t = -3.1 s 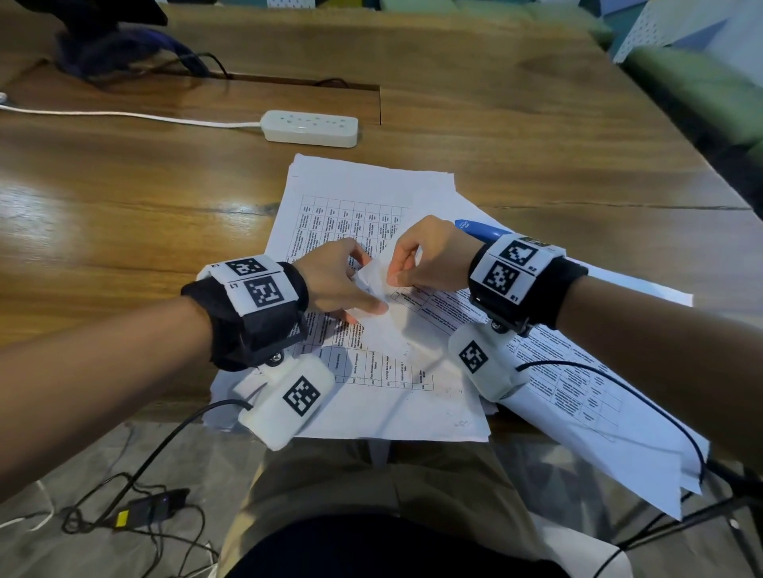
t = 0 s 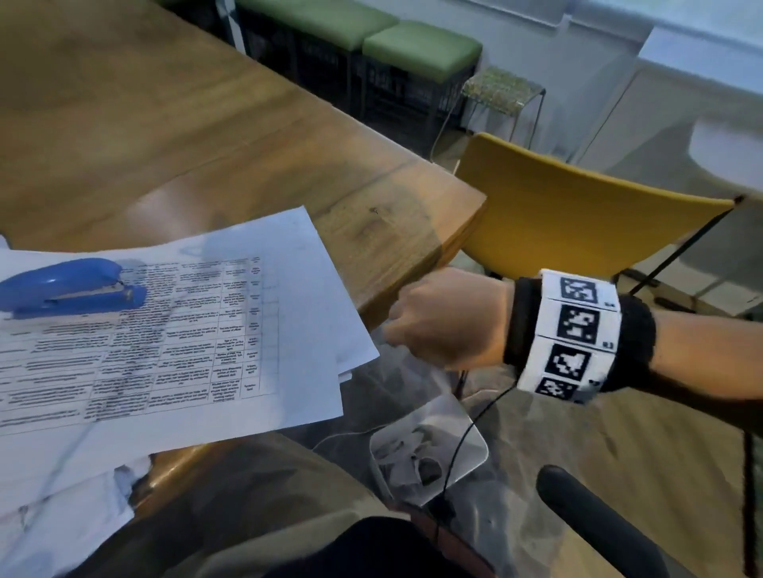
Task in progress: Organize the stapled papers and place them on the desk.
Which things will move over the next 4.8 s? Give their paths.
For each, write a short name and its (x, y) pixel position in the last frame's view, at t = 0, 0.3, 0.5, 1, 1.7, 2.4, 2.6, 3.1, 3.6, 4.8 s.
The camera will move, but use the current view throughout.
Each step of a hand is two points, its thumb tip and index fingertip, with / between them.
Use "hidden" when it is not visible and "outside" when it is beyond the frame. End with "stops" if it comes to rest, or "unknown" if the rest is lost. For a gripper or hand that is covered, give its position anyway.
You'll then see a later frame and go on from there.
blue stapler: (72, 288) (72, 288) (72, 288) (34, 272) hidden hidden hidden hidden hidden hidden
set of printed sheets: hidden hidden (136, 366) (140, 363) (33, 340) outside outside outside outside outside

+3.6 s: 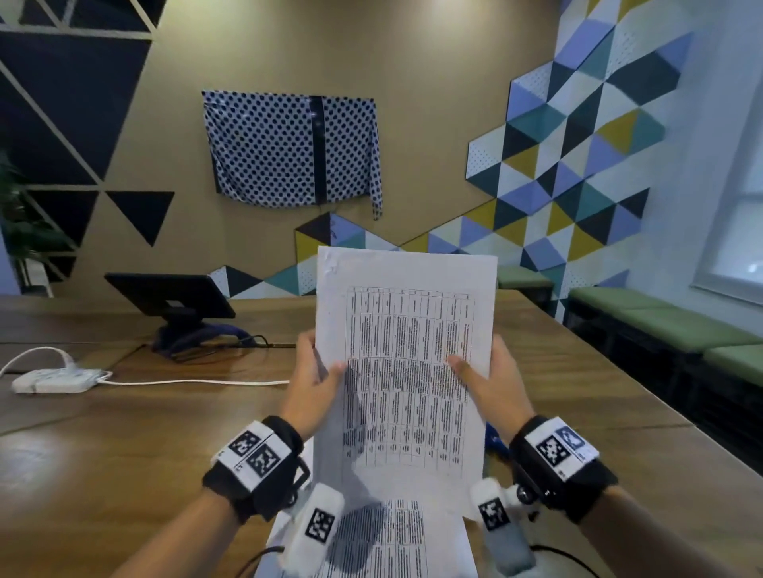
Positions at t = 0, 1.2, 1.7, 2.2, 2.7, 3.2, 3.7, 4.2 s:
blue stapler: (495, 441) (495, 441) (500, 429) (495, 409) (516, 208) (385, 199) (418, 200) (424, 211)
set of printed sheets: (403, 381) (410, 378) (401, 365) (406, 370) (409, 375) (422, 376) (437, 386) (432, 382)
left hand: (344, 359)/(333, 333) (347, 306)/(342, 289) (345, 304)/(343, 282) (339, 299)/(344, 283) (341, 300)/(349, 285) (372, 306)/(383, 280) (397, 306)/(411, 286) (402, 303)/(405, 294)
right hand: (449, 354)/(461, 332) (454, 375)/(461, 346) (494, 441)/(500, 425) (481, 416)/(493, 400) (488, 216)/(531, 200) (373, 202)/(396, 199) (407, 164)/(411, 189) (420, 169)/(417, 180)

